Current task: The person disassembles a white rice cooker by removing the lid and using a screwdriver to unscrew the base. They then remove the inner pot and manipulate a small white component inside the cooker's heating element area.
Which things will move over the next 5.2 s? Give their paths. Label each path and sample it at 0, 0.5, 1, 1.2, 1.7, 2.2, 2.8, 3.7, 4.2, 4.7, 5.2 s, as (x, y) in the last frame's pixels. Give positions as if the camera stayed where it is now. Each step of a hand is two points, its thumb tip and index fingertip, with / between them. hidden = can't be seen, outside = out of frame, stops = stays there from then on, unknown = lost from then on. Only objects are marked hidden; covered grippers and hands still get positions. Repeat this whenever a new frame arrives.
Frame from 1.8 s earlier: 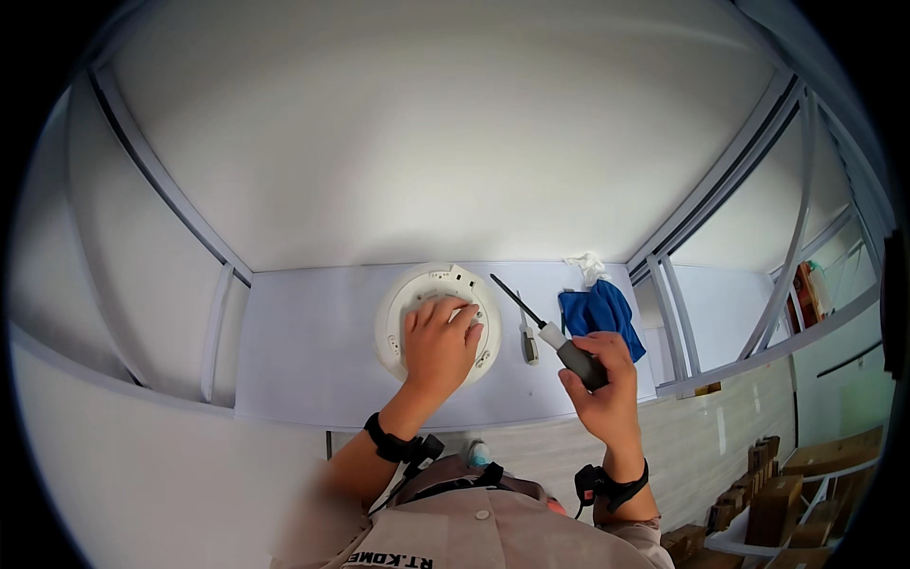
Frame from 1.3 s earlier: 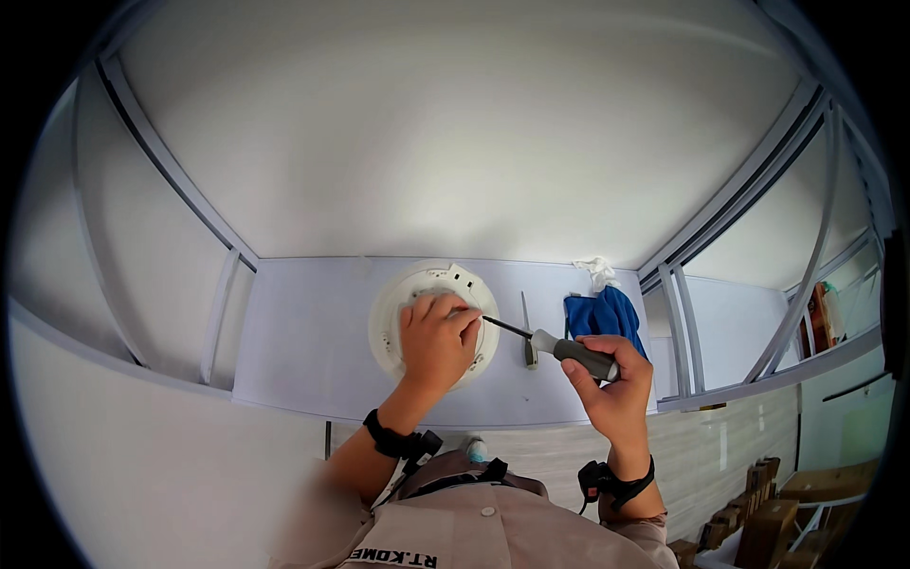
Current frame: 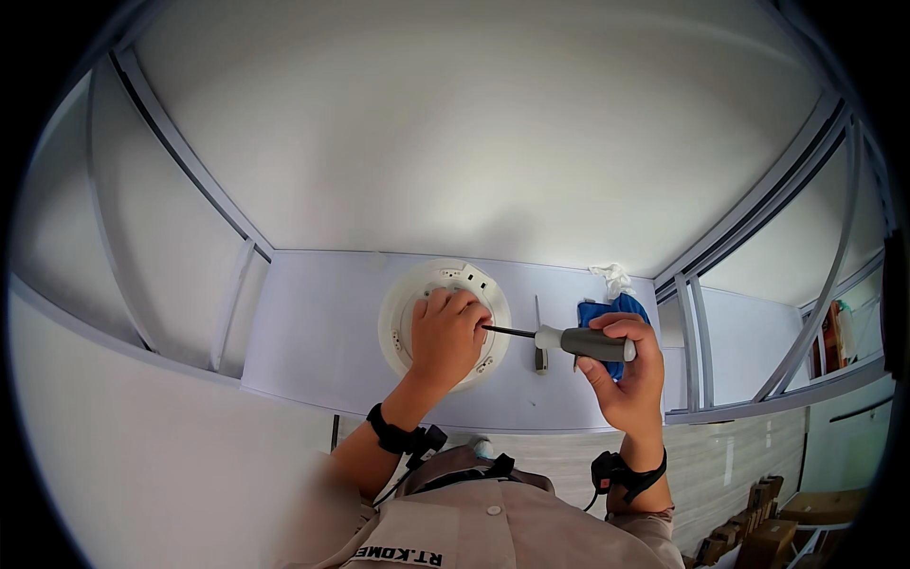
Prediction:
large gray-handled screwdriver with black shaft: (562, 339) (588, 337) (561, 334) (565, 341) (556, 346) stops
left hand: (484, 323)/(483, 321) (487, 315)/(479, 311) (493, 334)/(485, 327) (497, 340)/(490, 333) (542, 374)/(533, 364) (531, 399)/(528, 395) (514, 383)/(516, 378) (455, 414)/(455, 405) (485, 375)/(478, 369) (501, 382)/(492, 381) (518, 389)/(519, 385)
right hand: (579, 362)/(605, 333) (607, 355)/(639, 329) (579, 346)/(590, 347) (579, 355)/(586, 355) (556, 365)/(570, 359) (553, 368)/(565, 360) (551, 369)/(565, 360) (548, 375)/(551, 368) (514, 382)/(515, 376) (535, 383)/(535, 377) (554, 387)/(555, 383)

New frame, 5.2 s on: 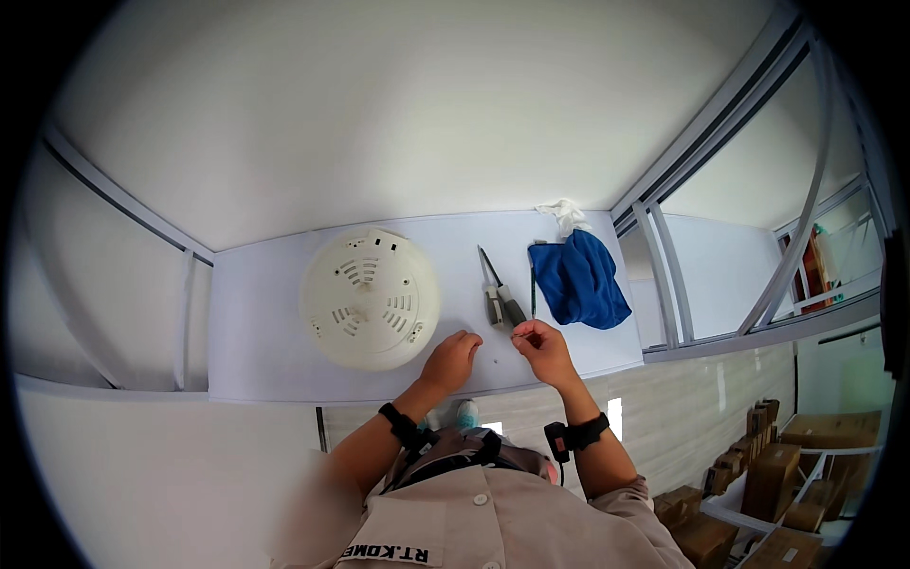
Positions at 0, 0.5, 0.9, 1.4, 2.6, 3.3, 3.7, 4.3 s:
left hand: (477, 347)/(478, 343) (483, 346)/(482, 345) (485, 347)/(488, 344) (486, 348)/(486, 346) (491, 365)/(493, 358) (476, 372)/(480, 367) (457, 394)/(463, 390) (386, 363)/(310, 286)
right hand: (514, 339)/(514, 335) (505, 356)/(506, 352) (507, 353)/(507, 348) (507, 356)/(506, 350) (547, 335)/(552, 331) (548, 335)/(549, 330) (554, 336)/(559, 323) (425, 318)/(447, 261)

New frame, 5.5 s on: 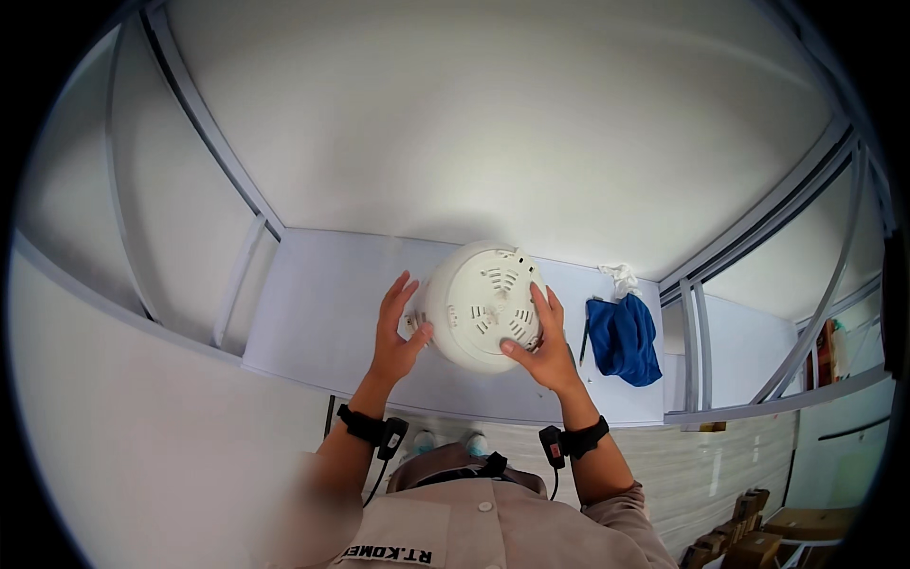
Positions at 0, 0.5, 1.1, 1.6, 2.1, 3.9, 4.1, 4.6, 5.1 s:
white rice cooker: (481, 307) (494, 308) (485, 323) (488, 333) (482, 331) (452, 312) (446, 312) (448, 319) (451, 321)
cream rice cooker lid: hidden hidden hidden hidden hidden (448, 263) (439, 270) (441, 296) (450, 318)
left hand: (437, 332)/(411, 279) (492, 367)/(478, 282) (510, 379)/(493, 279) (516, 398)/(511, 299) (495, 407)/(510, 316) (405, 331)/(406, 304) (380, 317)/(402, 303) (383, 322)/(404, 307) (391, 321)/(406, 306)
right hand: (503, 346)/(535, 287) (537, 338)/(553, 294) (536, 333)/(543, 299) (543, 335)/(536, 305) (545, 327)/(536, 311) (495, 362)/(508, 308) (491, 373)/(509, 307) (494, 385)/(513, 318) (492, 378)/(511, 324)

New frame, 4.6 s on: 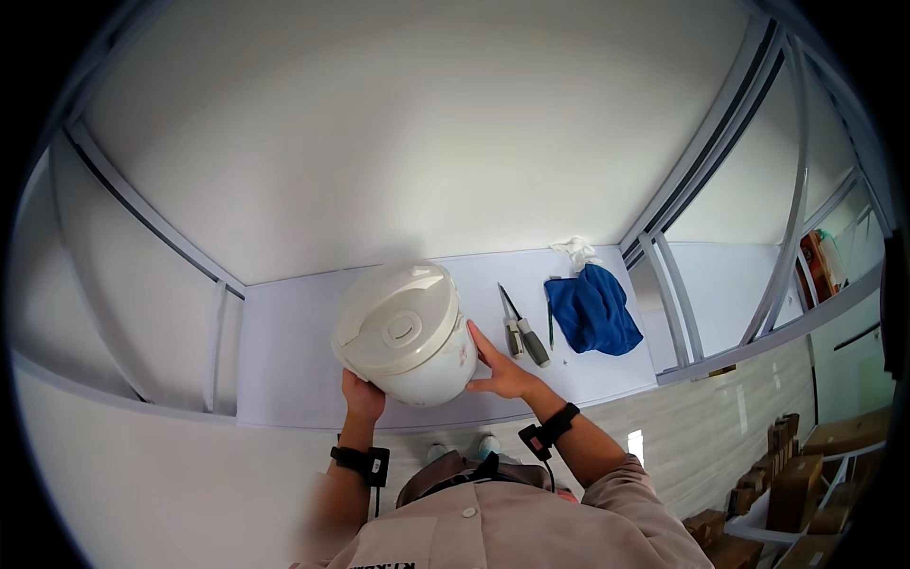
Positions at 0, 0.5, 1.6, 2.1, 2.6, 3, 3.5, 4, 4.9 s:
white rice cooker: (409, 337) (415, 338) (416, 333) (402, 338) (398, 332) (399, 329) (394, 331) (389, 336) (389, 338)
cream rice cooker lid: (394, 317) (410, 336) (414, 333) (386, 329) (369, 320) (363, 317) (357, 315) (345, 323) (343, 323)
left hand: (348, 356)/(365, 336) (355, 352)/(368, 335) (363, 351)/(376, 334) (350, 346)/(372, 330) (333, 348)/(343, 334) (385, 363)/(354, 320) (391, 350)/(354, 320) (380, 356)/(341, 324) (385, 355)/(341, 321)
right hand: (467, 390)/(470, 320) (466, 383)/(471, 326) (481, 329)/(472, 325) (461, 337)/(462, 322) (441, 371)/(461, 318) (429, 371)/(453, 318) (453, 346)/(457, 313) (451, 345)/(447, 313) (452, 352)/(449, 316)

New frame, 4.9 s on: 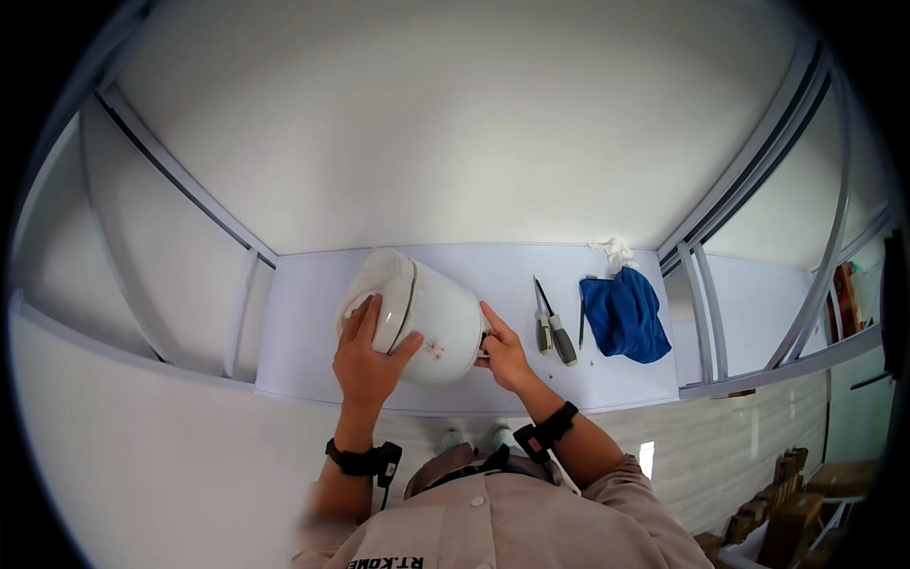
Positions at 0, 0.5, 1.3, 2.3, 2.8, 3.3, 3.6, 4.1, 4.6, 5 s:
white rice cooker: (419, 320) (426, 325) (430, 329) (440, 333) (444, 336) (442, 340) (447, 338) (464, 337) (483, 336) (469, 346)
cream rice cooker lid: (375, 300) (392, 308) (323, 289) (338, 307) (345, 301) (334, 332) (346, 329) (389, 333) (417, 357) (381, 347)
left hand: (414, 337)/(373, 298) (436, 349)/(399, 309) (316, 321)/(308, 306) (348, 359)/(334, 343) (352, 341)/(380, 324) (347, 354)/(370, 330) (352, 353)/(383, 332) (378, 366)/(395, 343) (388, 379)/(399, 353) (384, 373)/(399, 350)
right hand: (481, 341)/(482, 304) (484, 329)/(492, 294) (486, 345)/(495, 309) (490, 341)/(498, 298) (490, 350)/(499, 305) (489, 357)/(497, 307) (493, 351)/(502, 306) (459, 385)/(453, 382) (457, 393)/(450, 387) (458, 392)/(460, 390)

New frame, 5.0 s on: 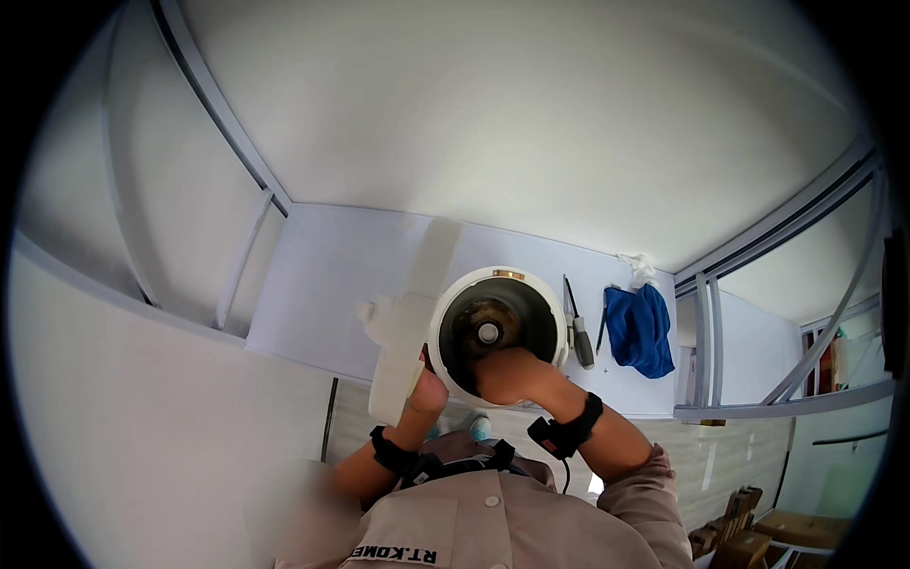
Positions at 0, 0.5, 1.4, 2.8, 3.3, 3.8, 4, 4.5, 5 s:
white rice cooker: (496, 334) (487, 332) (482, 325) (489, 316) stops
cream rice cooker lid: (412, 321) (399, 318) (391, 262) stops
large gray-handled screwdriver with black shaft: (579, 327) (580, 328) (601, 300) (483, 330) (477, 335) (475, 338) (475, 339) (477, 348) (472, 342)
left hand: (400, 349)/(417, 326) (393, 349)/(415, 321) (384, 308)/(408, 290) (471, 351)/(477, 310) (471, 352)/(477, 316) (469, 354)/(475, 319) (468, 355)/(475, 321) stops
right hand: (481, 380)/(480, 378) (585, 350)/(595, 338) (610, 335)/(637, 314) (475, 353)/(483, 310) (470, 356)/(476, 316) (467, 359)/(474, 320) (465, 360)/(476, 322) (458, 365)/(482, 335) (455, 356)/(483, 333)

